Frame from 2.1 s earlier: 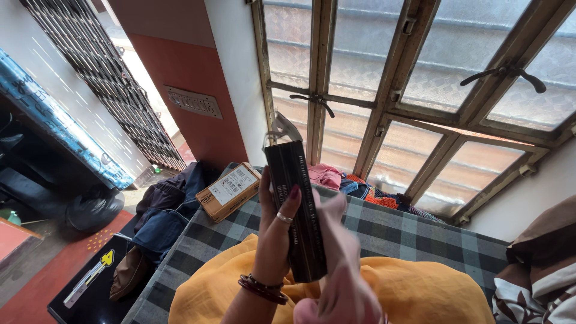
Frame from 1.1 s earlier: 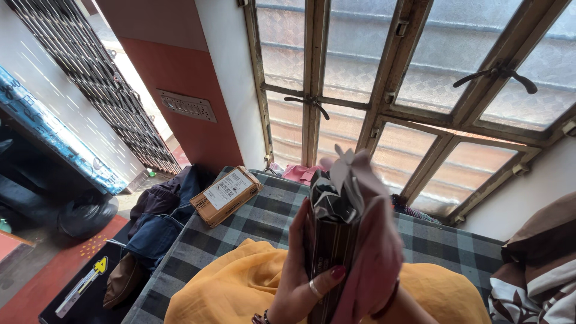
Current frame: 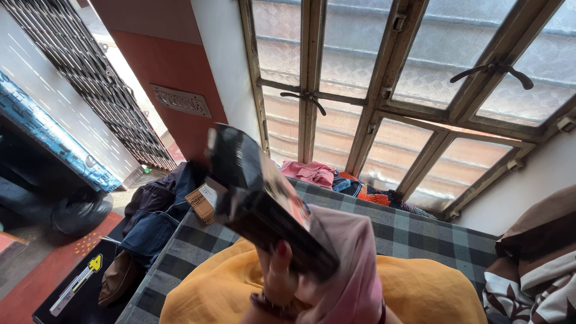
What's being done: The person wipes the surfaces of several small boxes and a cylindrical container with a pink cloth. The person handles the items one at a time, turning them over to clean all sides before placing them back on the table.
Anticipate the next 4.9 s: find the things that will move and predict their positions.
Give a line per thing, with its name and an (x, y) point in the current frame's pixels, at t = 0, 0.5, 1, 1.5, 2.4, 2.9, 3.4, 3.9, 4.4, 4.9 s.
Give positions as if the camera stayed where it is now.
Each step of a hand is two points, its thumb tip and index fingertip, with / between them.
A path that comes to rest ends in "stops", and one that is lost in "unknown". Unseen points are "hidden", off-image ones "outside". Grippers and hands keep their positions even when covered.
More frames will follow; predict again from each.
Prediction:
black hair colour box: (270, 216) (275, 209) (312, 237) (318, 221) (309, 219) (306, 215) (298, 217) (297, 210) (285, 202) (300, 217)
pink cloth: (347, 265) (345, 279) (349, 277) (345, 265) (341, 236) (346, 238) (336, 257) (332, 273) (325, 255) (349, 231)
black cardboard box flap with white underside: (232, 151) (242, 144) (330, 145) (325, 146) (318, 154) (309, 143) (294, 133) (285, 118) (262, 107) (288, 119)
left hand: (283, 246)/(278, 213) (282, 231)/(282, 206) (283, 218)/(320, 205) (304, 216)/(296, 199) (297, 223)/(291, 204) (289, 217)/(293, 199) (273, 207)/(288, 195) (265, 196)/(263, 173) (287, 204)/(295, 183) (298, 228)/(309, 202)
right hand: (302, 243)/(308, 240) (294, 245)/(299, 240) (335, 231)/(330, 228) (345, 215)/(330, 205) (344, 202)/(343, 193) (345, 195)/(348, 178) (325, 206)/(330, 184) (321, 228)/(341, 211) (325, 192)/(301, 213) (326, 197)/(317, 178)

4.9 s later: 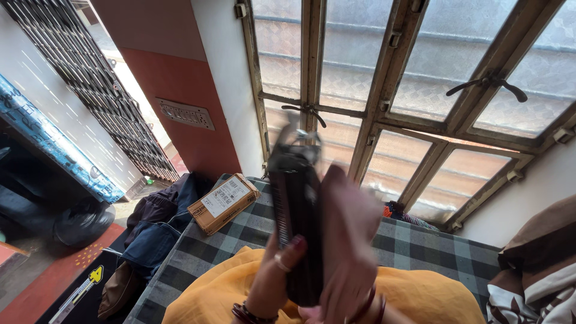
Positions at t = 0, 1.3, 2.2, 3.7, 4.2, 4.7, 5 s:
black hair colour box: (299, 229) (294, 240) (309, 245) (205, 309) (211, 313) (230, 317) (233, 317)
pink cloth: (347, 243) (347, 273) (342, 279) (264, 305) (264, 315) (268, 318) (269, 316)
black cardboard box flap with white underside: (286, 135) (266, 147) (293, 170) hidden hidden outside outside
left hand: (297, 241)/(307, 215) (292, 260)/(300, 231) (317, 274)/(304, 225) outside/(202, 308) (218, 321)/(220, 319) (220, 313)/(211, 282) (223, 305)/(213, 302)
right hand: (324, 210)/(315, 192) (333, 209)/(326, 209) (324, 211)/(332, 221) outside/(210, 281) outside/(203, 283) outside/(226, 279) outside/(222, 278)

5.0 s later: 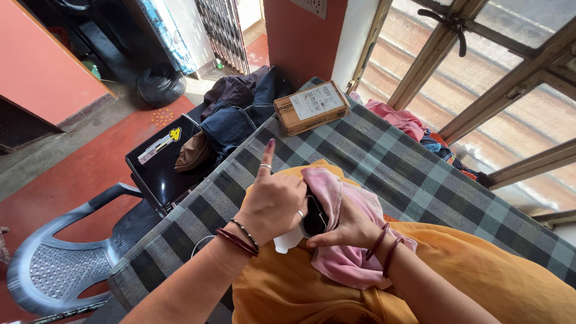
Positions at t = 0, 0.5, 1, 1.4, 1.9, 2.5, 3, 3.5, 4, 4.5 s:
black hair colour box: (314, 216) (311, 222) (315, 212) (310, 213) (308, 210) (310, 208) (313, 208) (313, 203) (314, 206) (346, 204)
pink cloth: (353, 229) (357, 229) (357, 225) (355, 231) (353, 231) (349, 232) (345, 235) (344, 229) (350, 234) (374, 235)
black cardboard box flap with white underside: (288, 239) (285, 235) (292, 219) (297, 235) (300, 259) (118, 112) (161, 141) stops
left hand: (305, 202)/(295, 195) (298, 201)/(293, 196) (255, 187)/(271, 166) (299, 217)/(285, 202) (302, 243)/(291, 241) (99, 198)/(104, 195) (226, 312)/(231, 303) (215, 267)/(214, 258) (310, 205)/(290, 170) (341, 211)/(328, 165)
right hand: (311, 249)/(310, 176) (307, 258)/(300, 180) (309, 248)/(306, 181) (302, 198)/(300, 185) (303, 182)/(304, 174) (307, 186)/(306, 175) (308, 186)/(306, 179) (310, 184)/(307, 175) (327, 177)/(314, 177) (355, 201)/(356, 177)

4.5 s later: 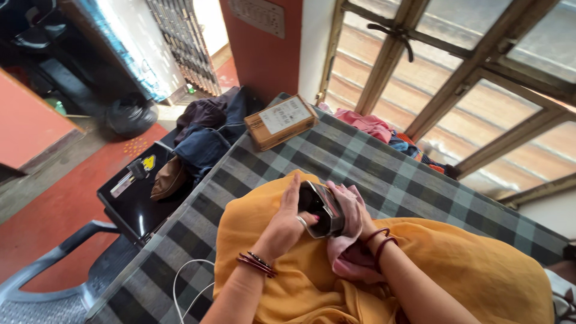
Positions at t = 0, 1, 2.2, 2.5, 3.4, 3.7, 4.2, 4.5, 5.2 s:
black hair colour box: (321, 210) (316, 191) (334, 204) (324, 204) (326, 192) (316, 191) (305, 190) (321, 196) (335, 187)
pink cloth: (353, 236) (348, 228) (360, 228) (358, 220) (351, 230) (347, 213) (346, 210) (355, 234) (354, 230)
left hand: (316, 216)/(298, 175) (323, 182)/(323, 188) (328, 229)/(328, 171) (323, 222)/(310, 157) (322, 209)/(313, 165) (322, 204)/(308, 166) (311, 170)/(292, 171) (316, 177)/(303, 177) (329, 205)/(317, 149)
right hand: (331, 206)/(329, 183) (328, 208)/(349, 190) (356, 187)/(345, 184) (352, 192)/(337, 189) (347, 202)/(342, 195) (331, 196)/(322, 188) (318, 210)/(312, 198) (348, 195)/(341, 191) (361, 182)/(359, 169)

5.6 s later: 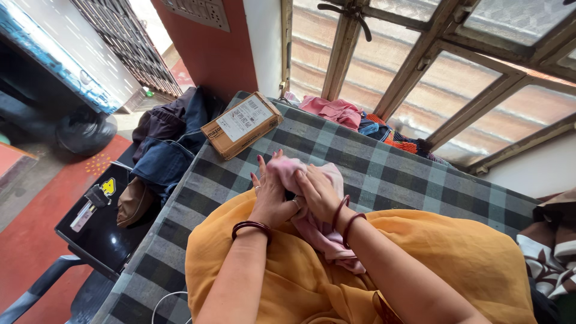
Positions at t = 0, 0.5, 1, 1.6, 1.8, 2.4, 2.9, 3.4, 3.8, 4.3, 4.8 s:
black hair colour box: (292, 191) (302, 193) (303, 199) (296, 189) (288, 191) (292, 198) (304, 193) (307, 199) (304, 213) (296, 225) (295, 185)
pink cloth: (322, 214) (333, 227) (337, 229) (329, 220) (321, 213) (331, 220) (331, 224) (332, 224) (334, 211) (329, 209) (331, 207)
left hand: (304, 199)/(289, 156) (285, 205)/(293, 163) (300, 178)/(269, 158) (288, 184)/(266, 145) (284, 182)/(257, 151) (293, 184)/(261, 165) (303, 210)/(282, 146) (299, 219)/(292, 159) (317, 227)/(281, 162) (302, 227)/(282, 165) (289, 211)/(274, 160)
right hand: (303, 176)/(297, 175) (329, 181)/(324, 181) (337, 185)/(330, 190) (320, 189)/(318, 182) (303, 196)/(305, 184) (322, 188)/(322, 181) (320, 168)/(317, 159) (326, 168)/(327, 160) (305, 195)/(301, 192) (299, 208)/(292, 195) (294, 201)/(286, 186)

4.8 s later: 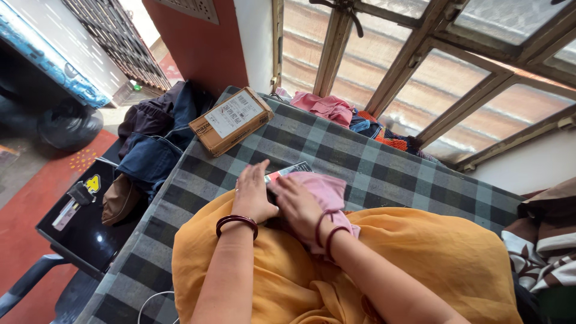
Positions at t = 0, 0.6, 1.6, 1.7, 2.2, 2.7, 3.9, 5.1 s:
black hair colour box: (286, 183) (287, 180) (287, 183) (287, 183) (292, 183) (272, 181) (259, 181) (283, 181)
pink cloth: (322, 205) (316, 204) (317, 218) (317, 217) (324, 222) (304, 202) (302, 193) (315, 212)
left hand: (280, 209)/(265, 158) (274, 180)/(246, 154) (280, 197)/(269, 143) (280, 199)/(271, 144) (283, 200)/(267, 155) (286, 194)/(277, 156) (252, 162)/(238, 155) (275, 196)/(266, 152)
right hand: (285, 199)/(278, 184) (301, 211)/(280, 189) (322, 174)/(322, 164) (316, 176)/(318, 166) (327, 176)/(320, 175) (289, 170)/(282, 169) (276, 169)/(268, 170) (302, 166)/(294, 162)

